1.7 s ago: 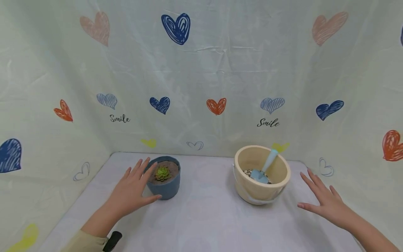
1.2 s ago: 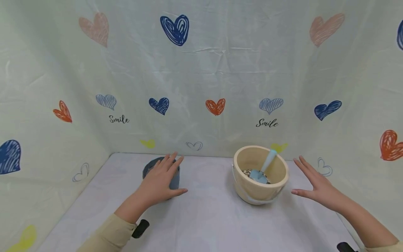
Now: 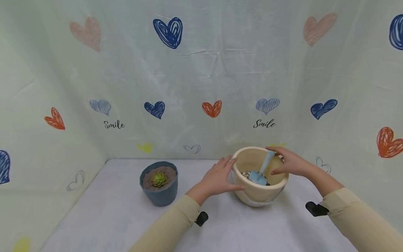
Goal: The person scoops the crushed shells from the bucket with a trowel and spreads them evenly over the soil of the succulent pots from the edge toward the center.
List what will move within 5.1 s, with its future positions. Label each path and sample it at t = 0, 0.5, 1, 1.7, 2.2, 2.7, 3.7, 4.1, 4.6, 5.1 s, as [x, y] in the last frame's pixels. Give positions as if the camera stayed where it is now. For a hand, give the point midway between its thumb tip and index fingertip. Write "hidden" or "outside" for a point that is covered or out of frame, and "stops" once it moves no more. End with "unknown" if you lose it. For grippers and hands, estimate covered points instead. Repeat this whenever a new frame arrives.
right hand: [268, 161] [269, 163] [273, 166] [274, 165] [271, 169] [270, 169] [275, 168] [279, 167] [284, 167] [286, 167]

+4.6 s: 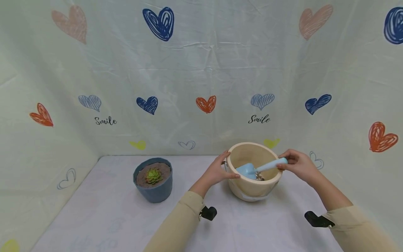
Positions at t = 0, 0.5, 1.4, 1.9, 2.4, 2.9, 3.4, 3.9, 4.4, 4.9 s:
light blue trowel: [259, 169] [260, 169] [255, 170] [255, 170] [257, 169] [259, 168] [262, 167] [265, 163] [255, 155] [223, 155]
left hand: [234, 164] [233, 164] [233, 165] [233, 164] [232, 165] [227, 165] [218, 166] [204, 166] [180, 162] [161, 163]
right hand: [278, 163] [280, 163] [265, 168] [265, 167] [272, 163] [279, 163] [285, 163] [288, 160] [277, 151] [245, 148]

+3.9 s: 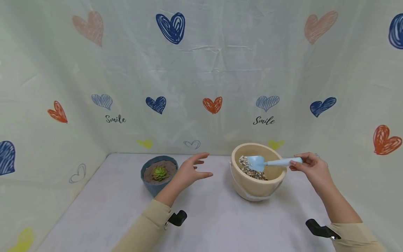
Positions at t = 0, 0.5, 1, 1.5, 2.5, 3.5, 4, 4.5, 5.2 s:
light blue trowel: [269, 163] [259, 155] [228, 154] [201, 156] [169, 164] [163, 163] stops
left hand: [209, 165] [187, 160] [168, 160] [149, 165] [145, 172] [147, 173] [148, 174] stops
right hand: [292, 161] [281, 152] [250, 148] [221, 148] [182, 153] [173, 151] [169, 153] stops

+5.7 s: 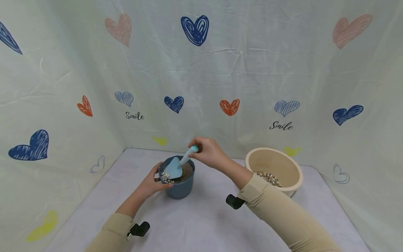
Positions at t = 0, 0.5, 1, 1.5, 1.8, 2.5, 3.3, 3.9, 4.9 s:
light blue trowel: [180, 163] [183, 163] [198, 159] [232, 158] [256, 158] [286, 165] [282, 170] [279, 171] [273, 173]
left hand: [164, 175] [163, 177] [166, 169] [193, 165] [216, 167] [249, 171] [253, 168] [253, 168] unknown
right hand: [186, 153] [190, 154] [211, 150] [253, 151] [279, 155] [307, 162] [291, 167] [287, 167] [281, 170]

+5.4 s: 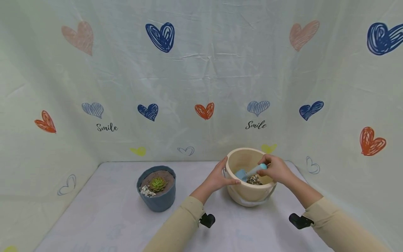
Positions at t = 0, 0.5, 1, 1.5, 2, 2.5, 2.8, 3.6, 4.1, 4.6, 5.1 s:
light blue trowel: [250, 172] [252, 174] [255, 173] [258, 173] [260, 170] [262, 164] [253, 160] [203, 163] [179, 168] [165, 171] [161, 170]
left hand: [232, 169] [232, 169] [232, 169] [231, 170] [228, 172] [215, 169] [201, 168] [158, 169] [140, 174] [141, 183] [143, 183]
right hand: [258, 171] [262, 170] [271, 167] [278, 167] [283, 164] [284, 159] [274, 154] [222, 153] [195, 156] [179, 157] [170, 157]

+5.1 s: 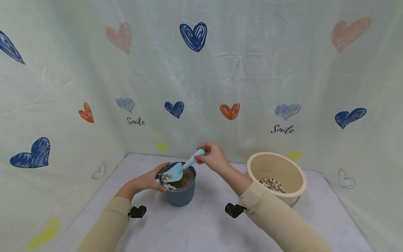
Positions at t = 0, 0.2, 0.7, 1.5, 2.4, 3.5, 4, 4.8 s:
light blue trowel: [183, 167] [183, 165] [182, 166] [182, 166] [186, 168] [190, 171] [223, 163] [280, 164]
left hand: [165, 177] [165, 177] [165, 179] [167, 181] [167, 183] [167, 183] [180, 172] [234, 178]
right hand: [193, 154] [192, 153] [189, 153] [188, 153] [192, 158] [202, 161] [242, 156] [308, 162]

